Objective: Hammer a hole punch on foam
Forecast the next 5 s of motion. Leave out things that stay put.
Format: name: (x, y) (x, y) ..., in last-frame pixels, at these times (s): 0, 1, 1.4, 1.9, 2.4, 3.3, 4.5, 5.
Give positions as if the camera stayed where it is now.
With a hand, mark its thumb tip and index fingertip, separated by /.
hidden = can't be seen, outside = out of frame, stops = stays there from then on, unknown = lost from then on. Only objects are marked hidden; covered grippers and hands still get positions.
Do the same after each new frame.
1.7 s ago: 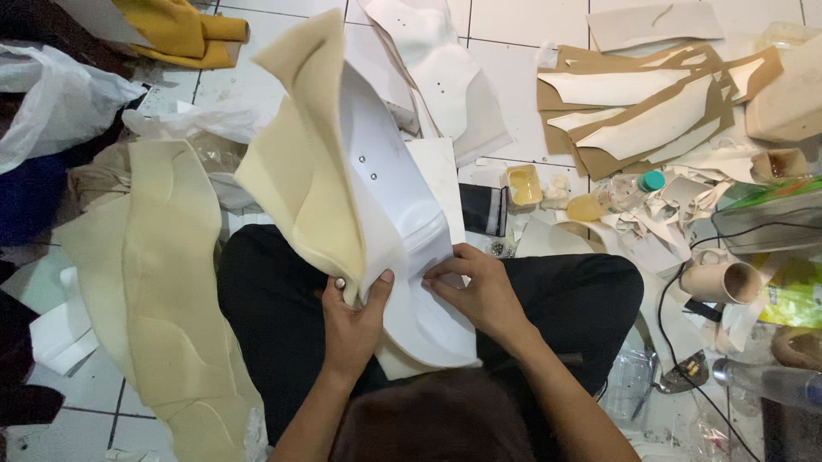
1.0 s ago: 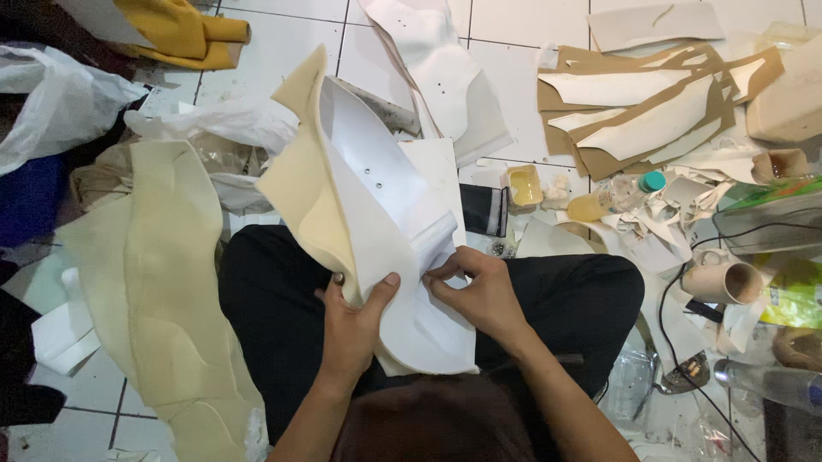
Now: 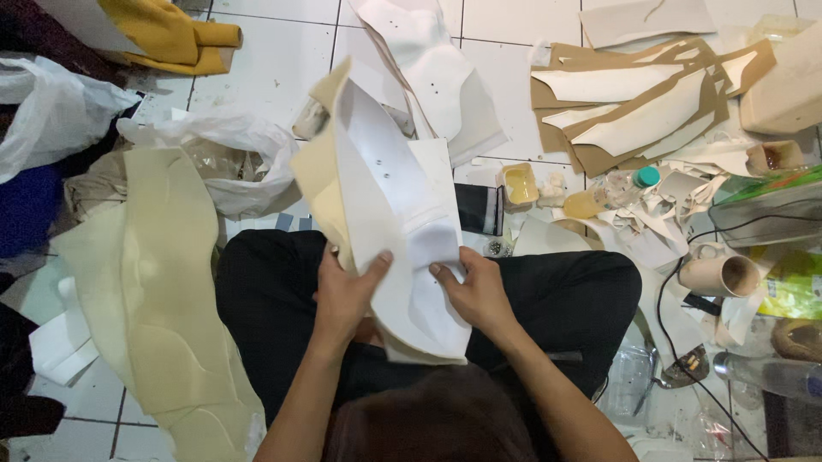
white and cream foam shoe upper with eyelets: (385, 218) (349, 239) (344, 238) (327, 226) (354, 216) (350, 214) (349, 215) (367, 226)
left hand: (395, 265)/(359, 247) (388, 275)/(372, 263) (382, 284)/(366, 264) (377, 275)/(366, 262) (385, 282)/(379, 289) (406, 293)/(393, 274) (411, 299)/(397, 276) (387, 280)/(365, 248)
right hand: (432, 272)/(441, 272) (500, 255)/(502, 254) (505, 254)/(506, 255) (500, 253)/(503, 252) (451, 262)/(456, 249) (439, 278)/(439, 269) (441, 279)/(452, 244) (437, 290)/(437, 267)

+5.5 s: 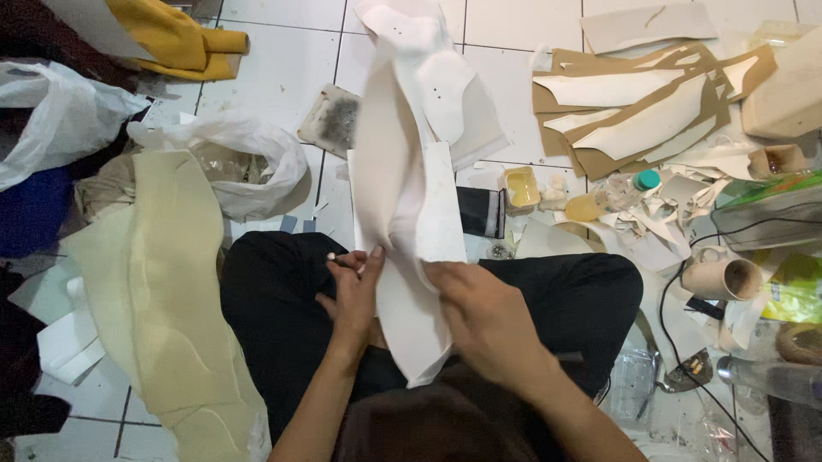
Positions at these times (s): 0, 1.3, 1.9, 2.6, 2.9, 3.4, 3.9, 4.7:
white and cream foam shoe upper with eyelets: (405, 218) (427, 270) stops
metal hole punch: (337, 258) (352, 224) (366, 203) (388, 195) (396, 198) (408, 194) (409, 191) (386, 211)
hammer with pale handle: (568, 359) (568, 359) (568, 359) (540, 379) (540, 382) (479, 201) (449, 181) (445, 230)
left hand: (382, 251)/(348, 259) (402, 244)/(361, 244) (367, 198)/(384, 188) (397, 198)/(400, 203) (403, 204)/(405, 206) (418, 206)/(409, 208) (415, 203)/(409, 208) (388, 212)/(391, 213)
right hand: (442, 302)/(419, 271) (432, 296)/(454, 266) (430, 258)/(421, 226) (528, 399)/(551, 384) (533, 410)/(552, 396) (481, 230)/(477, 235) (437, 197)/(429, 195) (445, 245)/(449, 256)

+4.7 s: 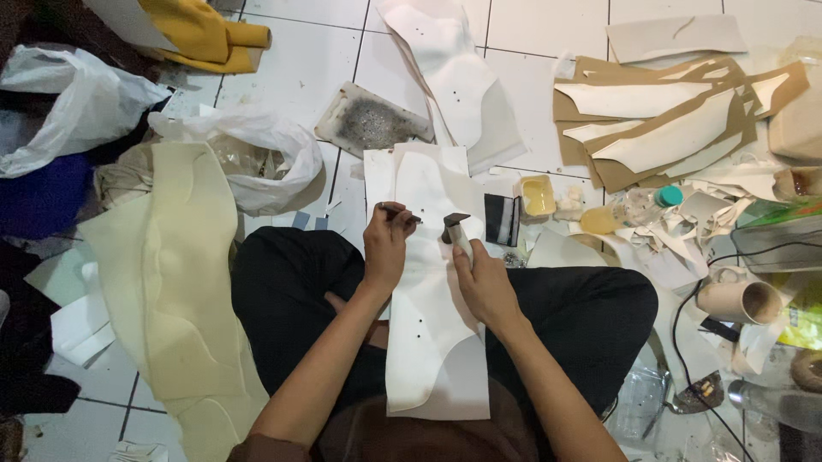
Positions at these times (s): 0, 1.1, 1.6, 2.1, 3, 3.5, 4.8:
white and cream foam shoe upper with eyelets: (434, 282) (434, 282) (434, 282) (431, 280) (430, 276) (428, 200) (426, 197)
metal hole punch: (399, 214) (421, 217) (368, 206) (397, 212) (386, 285) (376, 198) (412, 241)
hammer with pale handle: (460, 239) (482, 211) (458, 236) (443, 217) (490, 197) (457, 251) (448, 247)
left hand: (402, 216)/(404, 216) (431, 224)/(425, 226) (380, 211)/(389, 211) (415, 246)/(403, 215) (425, 284)/(394, 319) (405, 222)/(379, 215) (412, 248)/(419, 243)
right hand: (458, 252)/(461, 263) (459, 230)/(467, 246) (460, 248)/(463, 259) (445, 226)/(444, 242) (490, 212)/(478, 230) (462, 260)/(458, 281) (447, 256)/(451, 265)

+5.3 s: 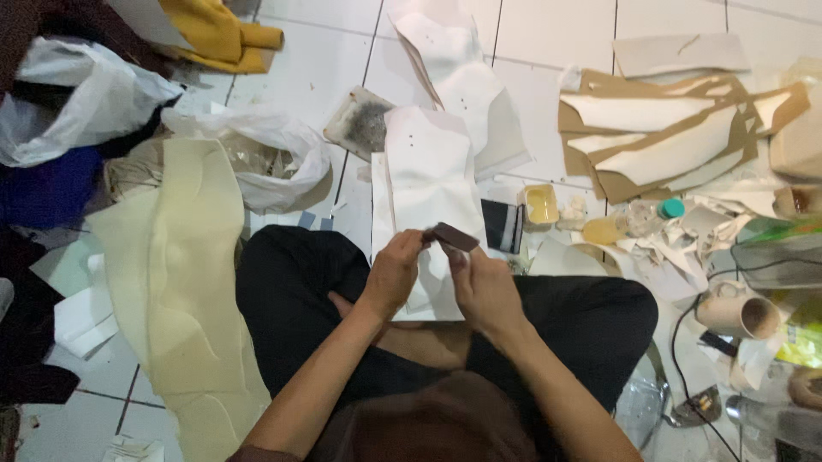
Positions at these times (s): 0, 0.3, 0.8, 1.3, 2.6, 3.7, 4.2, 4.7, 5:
white and cream foam shoe upper with eyelets: (433, 199) (433, 199) (433, 199) (433, 199) (431, 196) (437, 206) (449, 209) (399, 230) (427, 272)
metal hole punch: (425, 239) (394, 217) (406, 219) (416, 219) (393, 227) (365, 167) (383, 202) (331, 236) (352, 267)
hammer with pale handle: (453, 241) (456, 231) (459, 229) (459, 228) (442, 221) (539, 420) (550, 433) (566, 453) outside
left hand: (423, 248)/(427, 250) (406, 226)/(409, 225) (409, 228)/(418, 224) (414, 230)/(422, 227) (425, 268)/(406, 237) (410, 203)/(379, 193) (410, 220)/(398, 218) (402, 249)/(355, 250) (401, 277)/(370, 282)
right hand: (456, 257)/(451, 260) (456, 247)/(464, 255) (457, 241)/(462, 261) (459, 239)/(462, 259) (451, 239)/(455, 248) (533, 436)/(546, 418) (421, 269)/(457, 236) (475, 276)/(466, 273) (464, 307)/(447, 318)

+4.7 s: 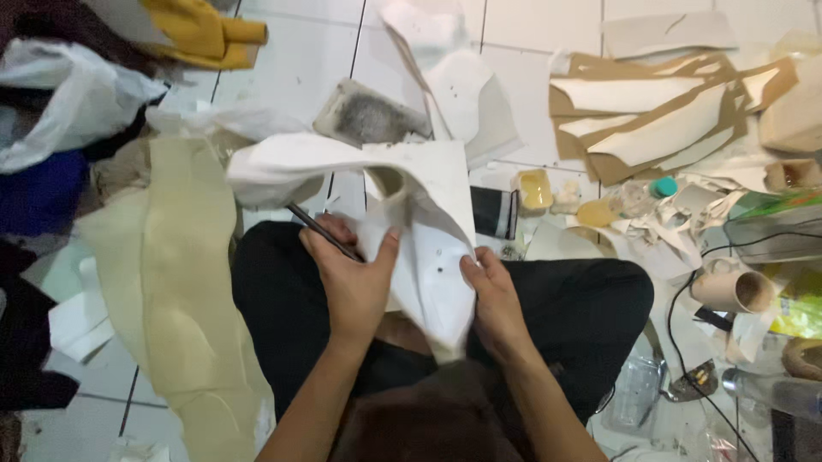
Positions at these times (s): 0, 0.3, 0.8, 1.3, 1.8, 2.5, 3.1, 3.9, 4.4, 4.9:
white and cream foam shoe upper with eyelets: (392, 225) (421, 266) (412, 249) (401, 259) (397, 253) (417, 268) (444, 281) (583, 223) (393, 260) (451, 25)
metal hole punch: (324, 232) (346, 264) (308, 338) (311, 360) (314, 374) (316, 346) (342, 280) (346, 294) (284, 230) (237, 279)
left hand: (396, 242)/(348, 245) (396, 272)/(365, 277) (383, 345)/(338, 356) (391, 370)/(343, 379) (397, 385)/(351, 396) (392, 366)/(351, 370) (386, 305)/(354, 305) (395, 322)/(358, 266) (312, 228)/(316, 212) (251, 287)/(269, 281)
right hand: (470, 267)/(461, 265) (460, 299)/(444, 311) (485, 322)/(483, 345) (483, 324)/(483, 348) (480, 329)/(476, 348) (470, 337)/(450, 294) (503, 317)/(483, 287) (518, 306)/(520, 292) (462, 318)/(454, 286) (482, 0)/outside

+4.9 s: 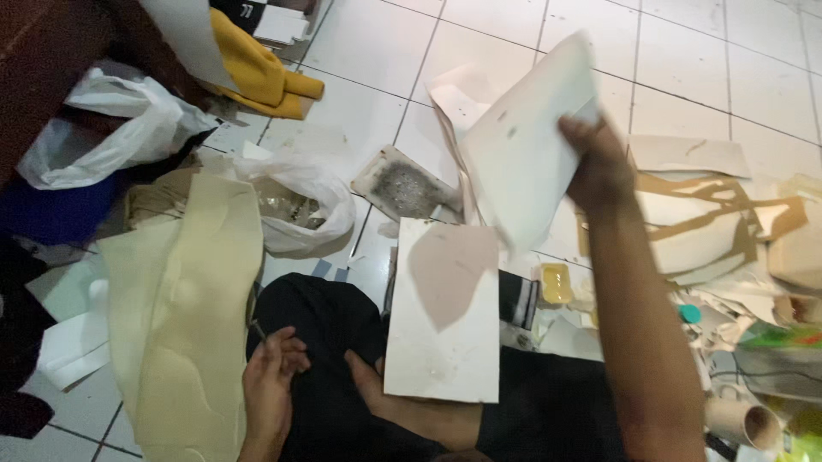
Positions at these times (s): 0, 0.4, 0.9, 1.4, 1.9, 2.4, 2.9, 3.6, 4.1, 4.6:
white and cream foam shoe upper with eyelets: (527, 148) (468, 146) stops
metal hole punch: (259, 332) (205, 382) (244, 386) (288, 389) (338, 393) (427, 338) (420, 330) (388, 308) (369, 304) (347, 300)
cream foam-backed shoe upper: (205, 314) (205, 314) (202, 328) (185, 344) (428, 352) (430, 378) (423, 375) (406, 372) (396, 382) (389, 378)
left hand: (272, 344)/(289, 338) (233, 372)/(221, 382) (219, 349)/(145, 362) (145, 335)/(146, 320) (382, 410)/(387, 388) (472, 365)/(420, 331) (437, 338)/(428, 328) (429, 331)/(378, 299) (408, 307)/(356, 300) (398, 312)/(366, 310)
right hand: (560, 134)/(552, 113) (532, 209)/(546, 204) (547, 395)/(547, 383) (516, 442)/(507, 431) (481, 397)/(513, 334) (462, 391)/(480, 343) (464, 361)/(463, 350) (533, 348)/(530, 345) (528, 344)/(528, 341) (538, 334)/(541, 331)

